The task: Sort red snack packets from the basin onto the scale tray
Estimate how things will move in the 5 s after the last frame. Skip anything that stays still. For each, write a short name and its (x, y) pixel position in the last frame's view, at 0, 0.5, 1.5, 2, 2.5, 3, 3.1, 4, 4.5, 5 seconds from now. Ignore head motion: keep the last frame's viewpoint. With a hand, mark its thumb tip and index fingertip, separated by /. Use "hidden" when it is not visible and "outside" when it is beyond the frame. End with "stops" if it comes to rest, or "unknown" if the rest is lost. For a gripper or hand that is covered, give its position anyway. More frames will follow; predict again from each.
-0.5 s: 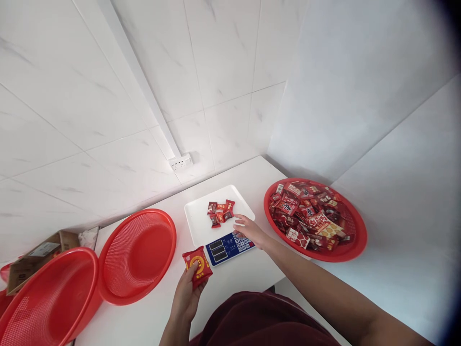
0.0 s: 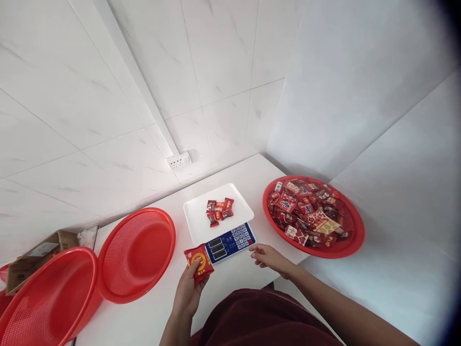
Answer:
large red packet with yellow emblem: (199, 262) (200, 265) (289, 227) (284, 228) (287, 222) (271, 208) (285, 219) stops
dark red packet with white print: (211, 206) (211, 206) (211, 206) (211, 206) (211, 206) (210, 208) (210, 208) (208, 212) (162, 229) (131, 255)
small bright red packet: (228, 204) (228, 204) (228, 204) (228, 204) (228, 204) (228, 204) (228, 204) (228, 208) (234, 214) (226, 243)
small red packet with dark picture: (227, 213) (227, 213) (227, 213) (227, 213) (227, 213) (227, 213) (227, 213) hidden hidden (230, 229)
tiny orange-red candy: (219, 215) (219, 215) hidden hidden (164, 236) (168, 232) stops
tiny orange-red candy: (220, 205) (220, 205) (220, 205) (220, 205) (220, 205) (220, 205) (218, 205) (199, 208) (156, 232) (134, 277)
left hand: (200, 259)/(200, 258) (201, 263)/(201, 262) (222, 222)/(221, 213) (212, 219)/(216, 215) (166, 234)/(165, 228) (216, 211)/(216, 199) (218, 212)/(220, 200) (203, 207)/(203, 208) (155, 227)/(162, 225) (222, 231)/(227, 226)
right hand: (250, 255)/(249, 252) (247, 257)/(246, 255) (289, 221)/(289, 221) (288, 223)/(287, 221) (289, 216)/(290, 214) (269, 211)/(266, 201) (250, 215)/(245, 204) (231, 208)/(226, 206) (238, 213)/(238, 208) (230, 234)/(226, 227)

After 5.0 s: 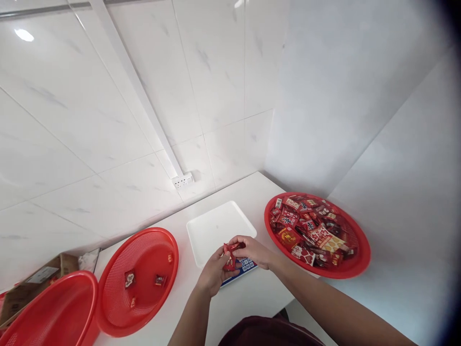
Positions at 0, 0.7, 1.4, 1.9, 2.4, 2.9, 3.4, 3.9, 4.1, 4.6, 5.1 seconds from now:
large red packet with yellow emblem: (288, 237) (288, 237) (287, 236) (260, 247) (250, 250) (237, 248) (217, 229) stops
small bright red packet: (230, 261) (215, 255) (162, 279) stops
small red packet with dark picture: (233, 247) (225, 264) (189, 278) (162, 288) stops
left hand: (226, 249)/(230, 244) (219, 259)/(219, 252) (193, 252)/(182, 245) (254, 246)/(255, 244) (240, 250)/(241, 256) (230, 248)/(229, 253) (235, 255)/(232, 254) (239, 265)/(236, 265) stops
right hand: (234, 252)/(230, 245) (236, 266)/(231, 257) (292, 234)/(291, 225) (271, 238)/(269, 240) (261, 236)/(255, 244) (257, 248)/(257, 253) (295, 234)/(294, 224) (292, 237)/(291, 225) (297, 231)/(297, 221) (287, 245)/(280, 232) (301, 218)/(302, 216)

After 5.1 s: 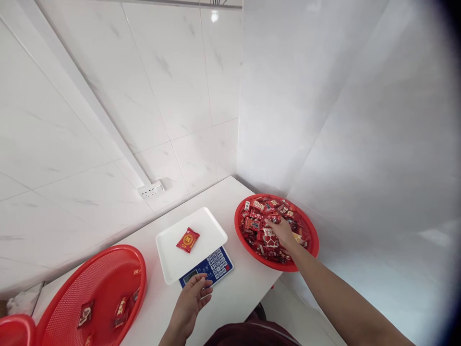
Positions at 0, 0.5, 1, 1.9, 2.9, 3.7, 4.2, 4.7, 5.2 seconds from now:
red packet with white label: hidden (232, 250) (196, 271) (180, 258) stops
small dark red packet: hidden hidden (228, 250) (218, 264) (200, 245) stops
red packet with white lettering: hidden hidden (215, 258) (204, 278) (191, 294) (199, 294) (197, 294) (197, 289) (196, 253)
left hand: (206, 276)/(205, 275) (223, 268)/(222, 258) (198, 271)/(198, 272) (200, 274)/(203, 274) (186, 291)/(189, 292) (194, 289)/(196, 294) (190, 284)/(189, 297) (192, 287)/(191, 300) (180, 302)/(184, 307)
right hand: (263, 220)/(265, 218) (235, 237)/(238, 235) (217, 259)/(218, 255) (206, 269)/(204, 268) (196, 283)/(198, 290) (200, 292)/(205, 297) (199, 291)/(206, 296) (199, 286)/(206, 291) (197, 252)/(203, 256)

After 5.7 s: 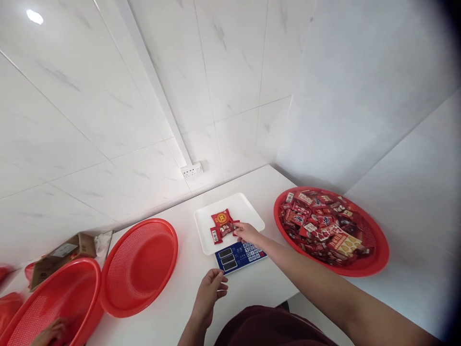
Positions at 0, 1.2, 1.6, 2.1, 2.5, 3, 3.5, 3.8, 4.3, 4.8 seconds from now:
red packet with pale picture: hidden hidden hidden hidden hidden hidden hidden (272, 247) (247, 278) (250, 288)
slim red snack packets: hidden hidden hidden hidden hidden hidden hidden (290, 252) (276, 273) (266, 282)
left hand: (223, 271)/(225, 275) (241, 262)/(238, 267) (248, 260)/(246, 265) (245, 262)/(243, 267) (247, 262)/(245, 267) (247, 265)/(245, 269) (249, 264)/(248, 268) (265, 257)/(260, 249) (245, 273)/(246, 274) (247, 282)/(247, 285)
right hand: (232, 232)/(230, 228) (300, 226)/(300, 215) (294, 230)/(287, 216) (300, 227)/(295, 223) (294, 235)/(291, 222) (289, 231)/(288, 221) unknown

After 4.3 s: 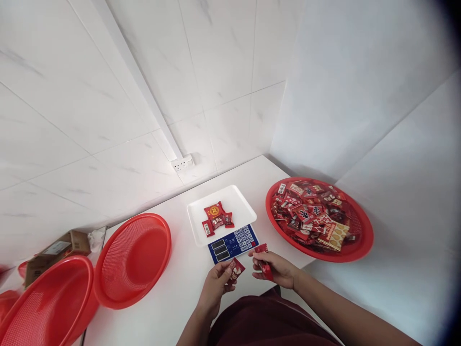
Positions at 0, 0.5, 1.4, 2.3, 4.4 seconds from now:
red packet with white lettering: (218, 222) (218, 222) (218, 222) (217, 223) (226, 251)
red packet with pale picture: (235, 270) (239, 279) (220, 250) (218, 226) (217, 222)
slim red snack packets: (264, 263) (254, 272) (256, 263) (273, 272) hidden
left hand: (233, 266)/(235, 265) (235, 274)/(236, 276) (216, 247)/(218, 251) (212, 223)/(217, 224) (225, 242)/(226, 237)
right hand: (253, 255)/(251, 255) (239, 270)/(243, 273) (243, 258)/(245, 259) (260, 266)/(259, 263) (323, 192)/(329, 186)

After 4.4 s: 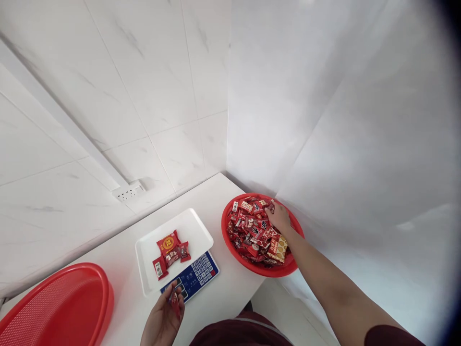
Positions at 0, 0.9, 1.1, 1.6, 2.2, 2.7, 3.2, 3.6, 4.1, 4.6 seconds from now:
red packet with white lettering: (176, 300) (181, 291) (179, 298) (170, 307) (161, 316) (141, 339) (128, 340) (127, 345) outside outside
tiny orange-red candy: hidden hidden hidden hidden (219, 235) (173, 266) (173, 266) (173, 266) (173, 266) hidden
tiny orange-red candy: hidden hidden hidden hidden hidden hidden (224, 267) (213, 276) (181, 261) (180, 257)
left hand: (174, 289)/(175, 282) (180, 280)/(181, 274) (177, 287)/(178, 281) (170, 293)/(171, 287) (162, 297)/(163, 295) (142, 316)/(143, 313) (128, 322)/(128, 317) (129, 323)/(130, 318) (121, 337)/(124, 336) (144, 325)/(145, 323)
right hand: (266, 209)/(270, 202) (253, 233)/(250, 226) (258, 230)/(253, 224) (250, 228)/(246, 223) (219, 230)/(219, 229) (186, 259)/(186, 255) (218, 256)/(218, 252) (213, 274)/(209, 261) (179, 268)/(182, 259) (178, 262)/(180, 260)

